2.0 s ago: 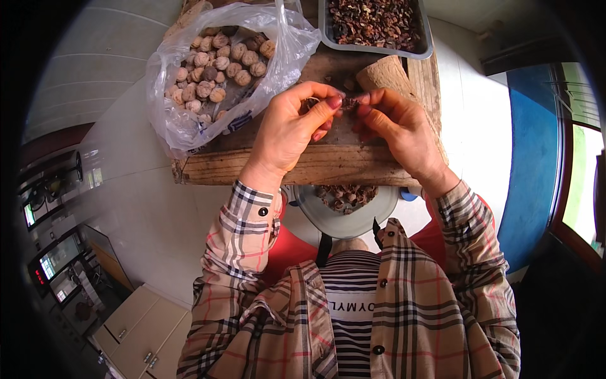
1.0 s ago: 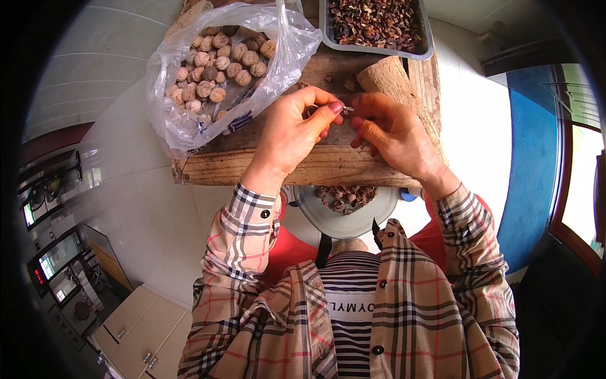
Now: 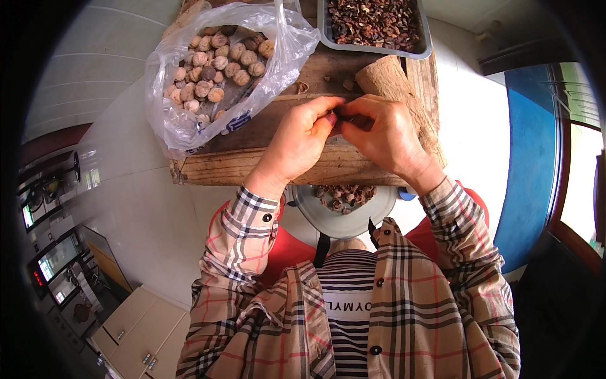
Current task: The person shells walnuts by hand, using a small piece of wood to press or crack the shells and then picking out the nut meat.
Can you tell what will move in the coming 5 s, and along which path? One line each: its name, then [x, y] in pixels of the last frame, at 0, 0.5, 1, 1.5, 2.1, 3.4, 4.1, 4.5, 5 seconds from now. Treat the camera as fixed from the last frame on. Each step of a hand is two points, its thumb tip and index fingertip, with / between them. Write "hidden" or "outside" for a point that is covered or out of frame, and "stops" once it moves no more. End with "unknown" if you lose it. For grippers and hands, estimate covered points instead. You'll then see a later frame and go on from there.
cracked walnut half: [337, 116] [339, 118] [332, 103] [346, 105] [348, 110] [340, 111] [347, 108] stops
left hand: [331, 118]/[344, 103] [335, 117]/[346, 105] [333, 110]/[341, 92] [342, 97]/[341, 98] [337, 88]/[348, 105] [325, 90]/[344, 101] [330, 95]/[339, 102] [346, 121]/[342, 105] [345, 128]/[343, 108]
right hand: [346, 126]/[346, 114] [349, 126]/[351, 115] [348, 106]/[350, 103] [350, 97]/[340, 122] [357, 101]/[340, 114] [341, 112]/[340, 114] [356, 95]/[346, 119] [360, 94]/[360, 110] [355, 108]/[353, 114]

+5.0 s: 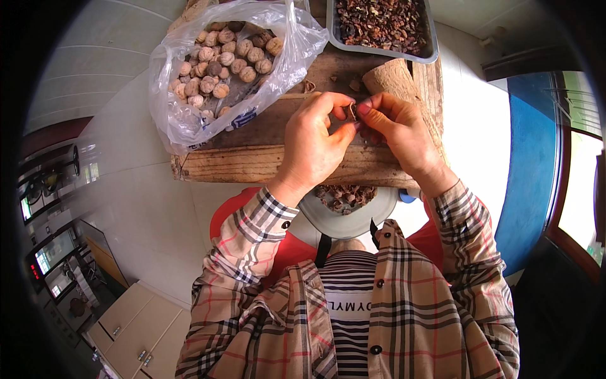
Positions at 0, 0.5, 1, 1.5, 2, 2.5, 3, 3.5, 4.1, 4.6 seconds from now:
cracked walnut half: [351, 112] [349, 115] [351, 114] [351, 113] [342, 107] [340, 114] [347, 117] [347, 114] [333, 110] [329, 114]
left hand: [351, 128]/[350, 108] [346, 129]/[348, 111] [348, 129]/[348, 110] [348, 124]/[349, 107] [347, 118]/[343, 102] [340, 125]/[340, 107] [351, 127]/[349, 117] [353, 122]/[351, 111] [333, 110]/[339, 105] [320, 110]/[331, 104]
right hand: [361, 108]/[359, 115] [357, 112]/[358, 116] [361, 107]/[362, 116] [363, 104]/[361, 114] [365, 103]/[357, 103] [350, 116]/[348, 116] [358, 122]/[354, 111] [357, 121]/[358, 112] [372, 95]/[363, 96] [368, 128]/[354, 134]

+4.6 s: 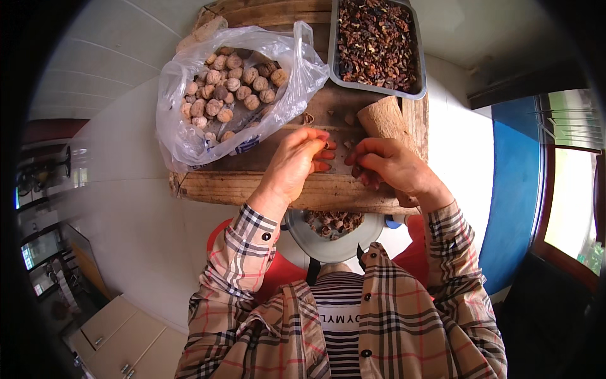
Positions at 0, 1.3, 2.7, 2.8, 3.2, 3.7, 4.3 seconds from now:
cracked walnut half: [328, 145] [339, 141] [335, 136] [336, 136] [337, 139] [337, 134] [341, 136]
left hand: [320, 141]/[329, 135] [334, 145]/[341, 133] [331, 134]/[334, 127] [331, 134]/[334, 127] [330, 136]/[335, 129] [332, 135]/[339, 127] [326, 146]/[339, 126]
right hand: [362, 160]/[350, 164] [353, 146]/[352, 138] [344, 145]/[345, 133] [344, 146]/[345, 134] [343, 150]/[344, 135] [343, 147]/[344, 129] [355, 139]/[354, 127]

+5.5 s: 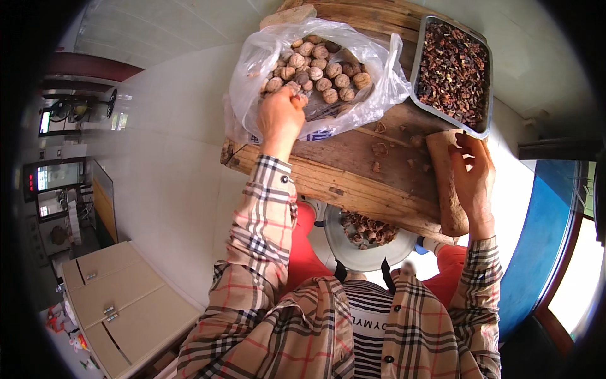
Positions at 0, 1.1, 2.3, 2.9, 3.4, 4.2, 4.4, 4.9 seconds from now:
short wooden log: [448, 182] [435, 189] [429, 194] [428, 193] [428, 193] [447, 171] [454, 162] [454, 162]
brown walnut: hidden [394, 175] [396, 177] [395, 175] [396, 171] [397, 166] [406, 171] [406, 168]
left hand: [297, 99]/[294, 98] [392, 184]/[389, 170] [395, 183]/[393, 168] [396, 181]/[392, 166] [396, 179]/[387, 167] [399, 173]/[405, 155] [410, 173]/[409, 164] [395, 158]/[406, 162]
right hand: [455, 148]/[457, 137] [424, 217]/[460, 179] [420, 213]/[453, 176] [420, 212]/[451, 176] [418, 213]/[451, 174] [435, 183]/[467, 155] [422, 187]/[434, 152] [413, 179]/[412, 159]

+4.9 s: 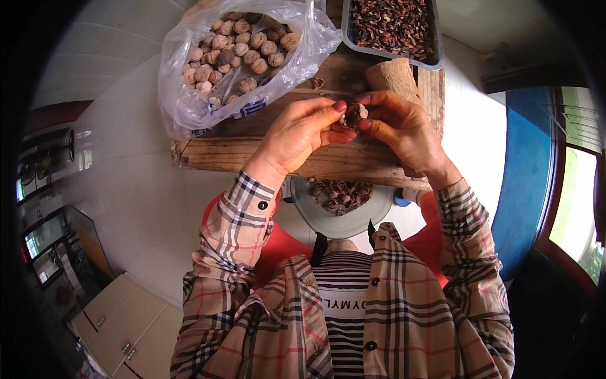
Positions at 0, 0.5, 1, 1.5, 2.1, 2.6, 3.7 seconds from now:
brown walnut: [354, 115] [357, 107] [351, 110] [351, 114] [350, 107] [349, 112] [355, 102]
left hand: [338, 106]/[353, 109] [332, 102]/[343, 99] [354, 121]/[354, 100] [352, 123]/[353, 105] [312, 99]/[331, 91] [342, 112]/[353, 102] [351, 112]/[347, 105]
right hand: [364, 124]/[359, 103] [370, 113]/[360, 99] [362, 116]/[359, 104] [367, 117]/[357, 109] [364, 119]/[362, 100] [357, 125]/[358, 109] [364, 107]/[360, 102]

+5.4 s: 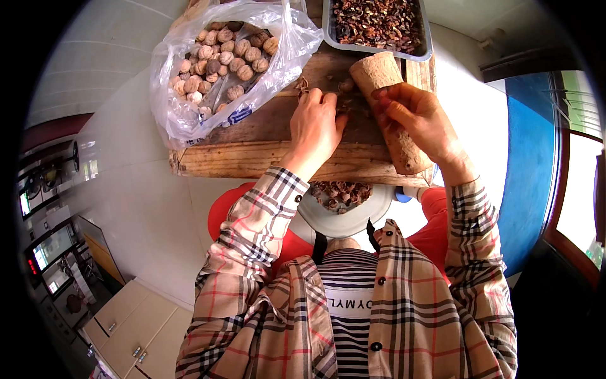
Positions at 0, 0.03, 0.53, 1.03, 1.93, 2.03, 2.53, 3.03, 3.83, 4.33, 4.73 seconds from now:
short wooden log: [391, 109] [391, 109] [391, 109] [391, 109] [391, 106] [391, 107] [366, 123] [372, 121] [378, 103] [370, 95] [363, 80]
brown walnut: [342, 108] [342, 107] [344, 103] [345, 103] [328, 120] [329, 127] [336, 131] [338, 127] [325, 115] [336, 115] [342, 119]
left hand: [339, 119]/[333, 104] [339, 118]/[333, 104] [348, 118]/[340, 94] [339, 97]/[348, 94] [333, 119]/[325, 115] [333, 127]/[327, 119] [338, 135]/[333, 126] [336, 133]/[330, 125] [334, 118]/[331, 117] [333, 116]/[345, 112] [329, 108]/[341, 109]
right hand: [386, 102]/[377, 99] [385, 104]/[376, 100] [355, 108]/[350, 108] [348, 102]/[348, 110] [396, 105]/[410, 81] [393, 120]/[418, 83] [370, 158]/[395, 101] [365, 158]/[398, 98] [379, 135]/[404, 86] [370, 121]/[383, 78] [350, 128]/[349, 107]

